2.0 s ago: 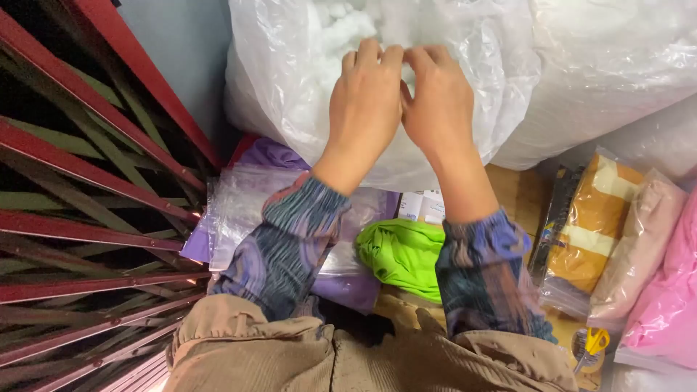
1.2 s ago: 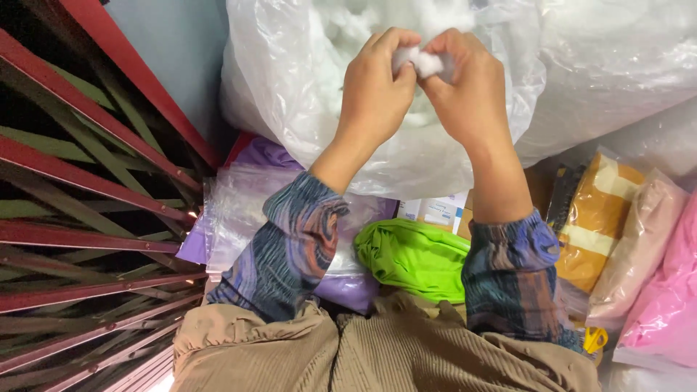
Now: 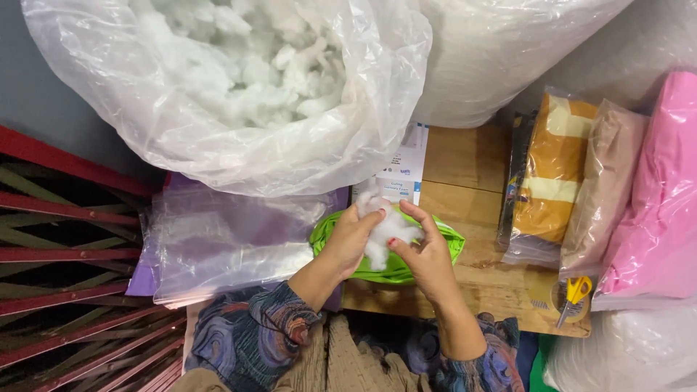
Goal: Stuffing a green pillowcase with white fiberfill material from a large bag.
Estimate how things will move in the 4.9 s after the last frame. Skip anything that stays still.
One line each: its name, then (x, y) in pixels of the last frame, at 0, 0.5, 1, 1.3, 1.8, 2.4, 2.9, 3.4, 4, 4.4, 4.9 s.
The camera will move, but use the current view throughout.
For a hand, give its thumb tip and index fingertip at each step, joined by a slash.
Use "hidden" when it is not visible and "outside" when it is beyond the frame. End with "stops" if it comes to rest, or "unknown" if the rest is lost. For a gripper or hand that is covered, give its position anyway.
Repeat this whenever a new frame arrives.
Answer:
small white fiberfill clump: (384, 226) (383, 231) (401, 231) (401, 228) (397, 243) (395, 242) (374, 245) (388, 244) (374, 235) stops
left hand: (384, 211)/(385, 203) (385, 220)/(386, 211) (385, 228)/(389, 215) (394, 238)/(396, 221) (380, 238)/(384, 231) (378, 244)/(374, 234) (360, 242)/(368, 234) (359, 237)/(365, 233) (385, 238)/(384, 230) (255, 71)/(258, 33) (253, 66)/(260, 61)
right hand: (386, 240)/(403, 203) (388, 253)/(396, 218) (418, 240)/(418, 224) (400, 249)/(406, 215) (424, 241)/(418, 228) (426, 248)/(419, 239) (384, 247)/(382, 240) (407, 252)/(406, 238) (394, 240)/(388, 223) (277, 59)/(260, 26) (288, 62)/(282, 60)

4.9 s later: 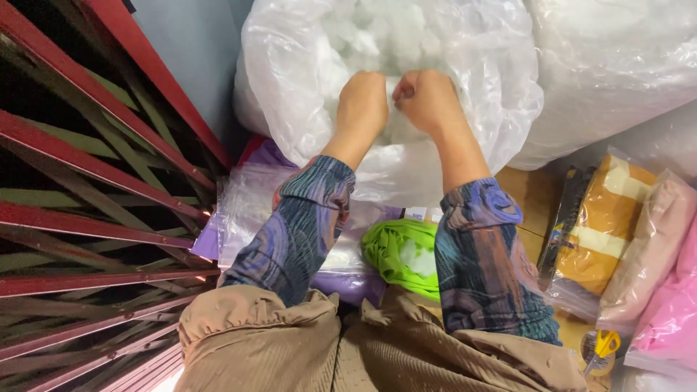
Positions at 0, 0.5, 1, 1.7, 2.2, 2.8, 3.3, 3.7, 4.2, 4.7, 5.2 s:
large white fiberfill clump: hidden (451, 30) (421, 55) (462, 118) (461, 172) (472, 232) (464, 223) (459, 235) (483, 251) (470, 276) (460, 273)
little white fiberfill tuft: hidden hidden hidden hidden hidden (409, 186) (400, 193) (389, 224) (368, 258) stops
left hand: (371, 99)/(377, 96) (421, 32)/outside (400, 73)/(406, 38) (451, 169)/(455, 144) (436, 192)/(447, 185) (450, 213)/(483, 220) (456, 234)/(459, 225) (460, 251)/(459, 230) (456, 244)/(466, 230) (474, 279)/(477, 248) (443, 265)/(463, 249)
right hand: (403, 103)/(398, 100) (483, 49)/(499, 20) (441, 96)/(467, 31) (503, 127)/(519, 114) (486, 216)/(501, 208) (493, 258)/(509, 253) (456, 285)/(467, 242) (446, 260)/(505, 237) (497, 246)/(501, 244) (467, 275)/(467, 258) (472, 288)/(466, 267)

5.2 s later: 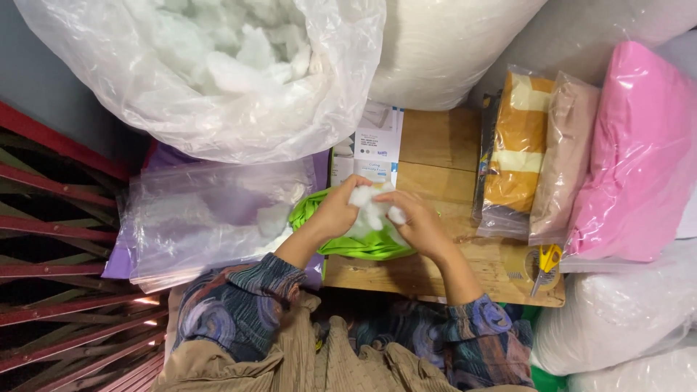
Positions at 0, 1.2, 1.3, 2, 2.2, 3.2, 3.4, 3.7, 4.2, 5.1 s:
large white fiberfill clump: (374, 208) (372, 206) (372, 207) (370, 225) (367, 224) (376, 219) (392, 221) (370, 221) (392, 220) (381, 220)
left hand: (356, 205)/(373, 184) (360, 220)/(363, 182) (363, 216)/(363, 182) (360, 229)/(369, 207) (356, 220)/(365, 214) (346, 214)/(353, 200) (365, 220)/(361, 198) (355, 233)/(364, 226) (368, 230)/(375, 208) (345, 218)/(351, 202)
right hand: (388, 219)/(375, 200) (385, 228)/(376, 198) (388, 227)/(377, 193) (380, 239)/(369, 203) (379, 233)/(373, 218) (391, 229)/(390, 193) (420, 240)/(428, 202) (384, 236)/(370, 223) (408, 242)/(399, 196) (412, 241)/(403, 202)

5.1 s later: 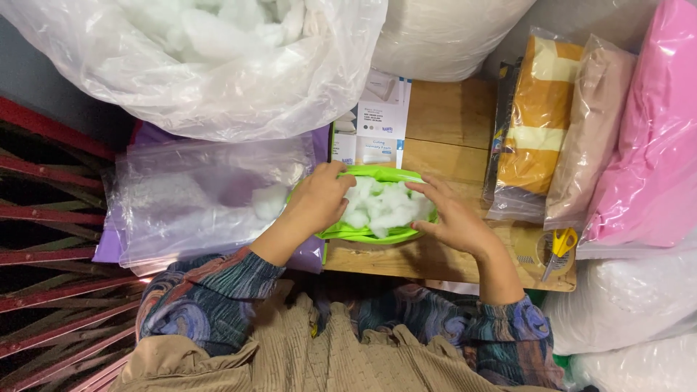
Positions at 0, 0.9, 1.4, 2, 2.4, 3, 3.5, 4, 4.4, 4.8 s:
large white fiberfill clump: (382, 205) (375, 205) (370, 204) (367, 202) (367, 202) (367, 202) (379, 206) (389, 205) (381, 211) (375, 205)
little white fiberfill tuft: (269, 200) (269, 200) (269, 200) (260, 197) (255, 196) (354, 200) hidden hidden hidden hidden
left hand: (344, 202)/(351, 185) (343, 198)/(350, 187) (354, 214)/(351, 206) (292, 164)/(294, 156) (256, 204)/(257, 184) (347, 203)/(349, 188) (360, 220)/(372, 212) (372, 213)/(381, 190) (365, 214)/(365, 204) (363, 225)/(367, 204)
right hand: (415, 228)/(407, 185) (392, 224)/(388, 181) (391, 220)/(383, 199) (317, 197)/(310, 178) (268, 199)/(262, 188) (367, 205)/(365, 195) (409, 214)/(411, 211) (410, 216)/(407, 199) (406, 226)/(400, 210) (384, 226)/(378, 198)

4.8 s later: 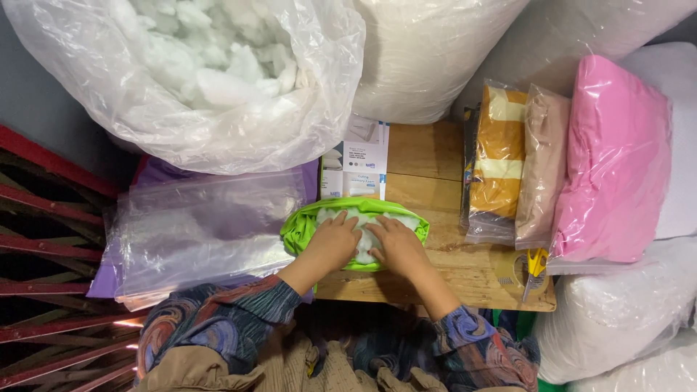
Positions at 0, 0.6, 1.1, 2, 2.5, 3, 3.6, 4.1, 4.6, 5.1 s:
large white fiberfill clump: (365, 235) (347, 223) (347, 223) (347, 223) (347, 223) hidden hidden hidden hidden hidden
fluffy white fiberfill handful: hidden hidden (219, 68) (337, 179) (364, 212) (367, 215) (360, 217) (360, 220) (363, 223) (365, 218)
left hand: (354, 251)/(357, 232) (310, 173)/(316, 160) (167, 32)/(172, 59) (334, 175)/(333, 157) (360, 203)/(357, 197) (356, 201)/(359, 195) (348, 198)/(345, 191) (348, 195)/(350, 200) (355, 209)/(360, 204) (351, 226)/(356, 201)
right hand: (373, 251)/(367, 226) (328, 193)/(324, 167) (233, 99)/(229, 50) (347, 205)/(345, 186) (381, 209)/(378, 203) (407, 192)/(371, 198) (378, 208)/(380, 186) (373, 212)/(378, 202) (361, 217)/(370, 180) (378, 199)/(377, 199)

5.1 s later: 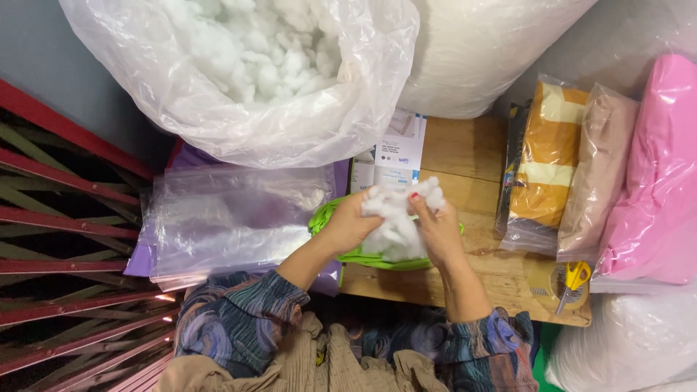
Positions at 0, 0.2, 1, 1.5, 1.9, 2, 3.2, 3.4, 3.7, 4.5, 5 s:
green pillowcase: (383, 236) (383, 236) (383, 236) (390, 223) (394, 225) (395, 225) (389, 229) (392, 228) (394, 230) (398, 232) (390, 231)
fluffy white fiberfill handful: (399, 216) (402, 213) (391, 238) (393, 227) (378, 224) (377, 223) (388, 225) (394, 224) (401, 229) (416, 232) (397, 230)
left hand: (384, 224)/(389, 197) (372, 212)/(379, 197) (390, 234)/(390, 219) (379, 222)/(384, 201) (353, 231)/(368, 195) (349, 231)/(363, 196) (365, 223)/(365, 220) (377, 248)/(382, 210) (397, 254)/(402, 205) (401, 250)/(395, 211) (376, 232)/(397, 214)
right hand: (414, 197)/(411, 196) (434, 188)/(434, 194) (404, 242)/(400, 220) (406, 243)/(404, 198) (397, 243)/(387, 218) (399, 238)/(392, 214) (392, 248)/(390, 232) (400, 253)/(395, 215) (408, 242)/(419, 207) (456, 241)/(454, 214) (425, 242)/(423, 230)

